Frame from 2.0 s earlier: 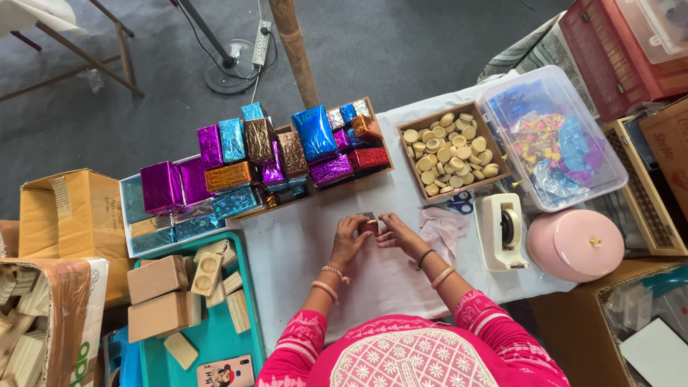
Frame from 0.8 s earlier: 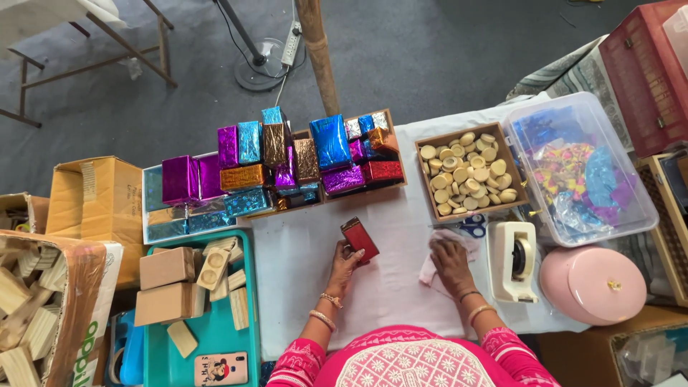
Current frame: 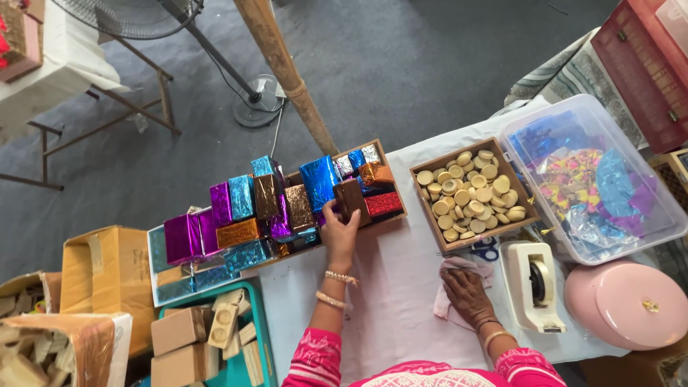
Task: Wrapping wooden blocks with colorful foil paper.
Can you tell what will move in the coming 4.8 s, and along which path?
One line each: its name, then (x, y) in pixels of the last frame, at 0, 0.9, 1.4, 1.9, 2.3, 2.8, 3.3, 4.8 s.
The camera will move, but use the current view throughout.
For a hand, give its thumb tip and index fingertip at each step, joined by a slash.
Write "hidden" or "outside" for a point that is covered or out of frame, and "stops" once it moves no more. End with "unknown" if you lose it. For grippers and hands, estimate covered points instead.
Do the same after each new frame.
brown foil-wrapped block: (351, 202) (351, 197) (371, 206) (379, 203) (384, 199) (388, 194) (395, 192) (353, 177)
left hand: (358, 210)/(338, 201) (356, 204)/(339, 203) (384, 210)/(375, 210) (394, 202)/(396, 206) (388, 205)/(396, 212) (393, 211)/(387, 205) (383, 203)/(385, 187) (376, 195)/(357, 180)

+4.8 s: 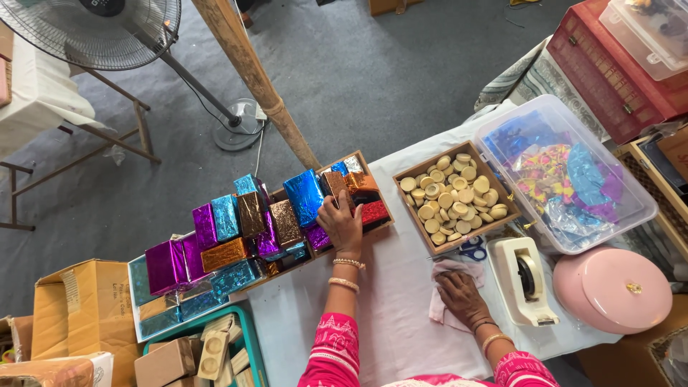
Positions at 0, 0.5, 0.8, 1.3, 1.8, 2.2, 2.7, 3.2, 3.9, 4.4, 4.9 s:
pale pink cloth: (451, 288) (448, 288) (444, 284) (427, 275) (423, 275) (421, 289) (381, 326) (398, 345) (418, 343) (375, 327) (381, 333)
wooden two-hole box with swivel lid: (247, 379) (247, 379) (247, 379) (247, 379) (237, 381) outside (312, 373) (388, 357) (368, 351) (359, 360) (362, 352)
left hand: (361, 205)/(342, 191) (401, 328)/(397, 306) (370, 376)/(354, 347) outside (253, 383)/(231, 386) outside (313, 381)/(303, 358) (383, 362)/(381, 336) (356, 361)/(357, 327) (361, 358)/(365, 326) (360, 349)/(368, 321)
right hand: (440, 289)/(436, 277) (438, 288)/(435, 276) (433, 283)/(430, 272) (416, 276)/(414, 268) (414, 292)/(418, 283) (423, 313)/(416, 289) (387, 321)/(380, 313) (396, 347)/(393, 322) (406, 323)/(406, 318) (372, 354)/(369, 326) (375, 365)/(378, 331)

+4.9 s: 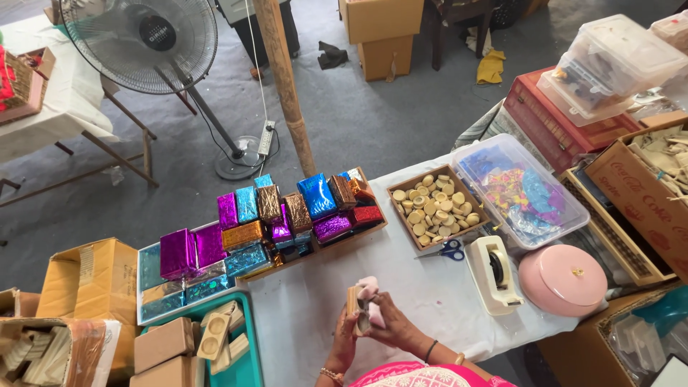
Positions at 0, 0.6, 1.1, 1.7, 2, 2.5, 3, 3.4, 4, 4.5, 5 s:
pale pink cloth: (372, 301) (371, 343) (385, 285) (364, 286) (396, 283) (427, 283) (425, 282) (425, 285) (425, 283) (431, 285) (383, 308)
wooden two-hole box with swivel lid: (357, 307) (363, 314) (344, 293) (352, 273) (370, 286) (381, 281) (388, 277) stops
small round wooden cap: hidden hidden hidden hidden hidden hidden hidden hidden (414, 225) (376, 308) (372, 318)
left hand: (354, 310)/(361, 292) (350, 299)/(354, 284) (328, 283)/(336, 273) (348, 283)/(353, 271) (354, 275)/(360, 267) (367, 264)/(370, 259) (404, 224)/(407, 215) (420, 213)/(421, 196) (413, 224)/(414, 219) (382, 310)/(372, 295) (389, 312)/(371, 289)
right hand: (366, 329)/(369, 300) (377, 315)/(369, 320) (381, 297)/(379, 291) (364, 310)/(360, 289) (405, 285)/(405, 277) (435, 289)/(437, 273) (430, 287)/(434, 273) (431, 290)/(434, 274) (430, 289)/(434, 273) (438, 292)/(439, 277) (391, 312)/(389, 302)

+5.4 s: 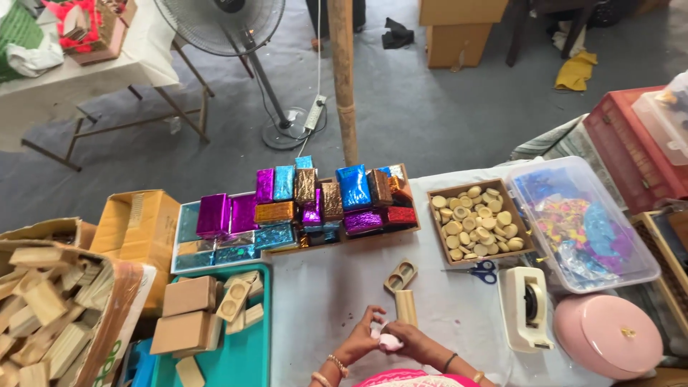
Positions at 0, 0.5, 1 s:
pale pink cloth: (389, 342) (434, 319) (459, 313)
small round wooden cap: (376, 333) (378, 330) (376, 300)
left hand: (392, 345)/(385, 310) (384, 325)/(381, 313) (372, 300)/(379, 292)
right hand: (387, 352)/(385, 336) (427, 316)/(431, 306) (462, 315)/(467, 306)

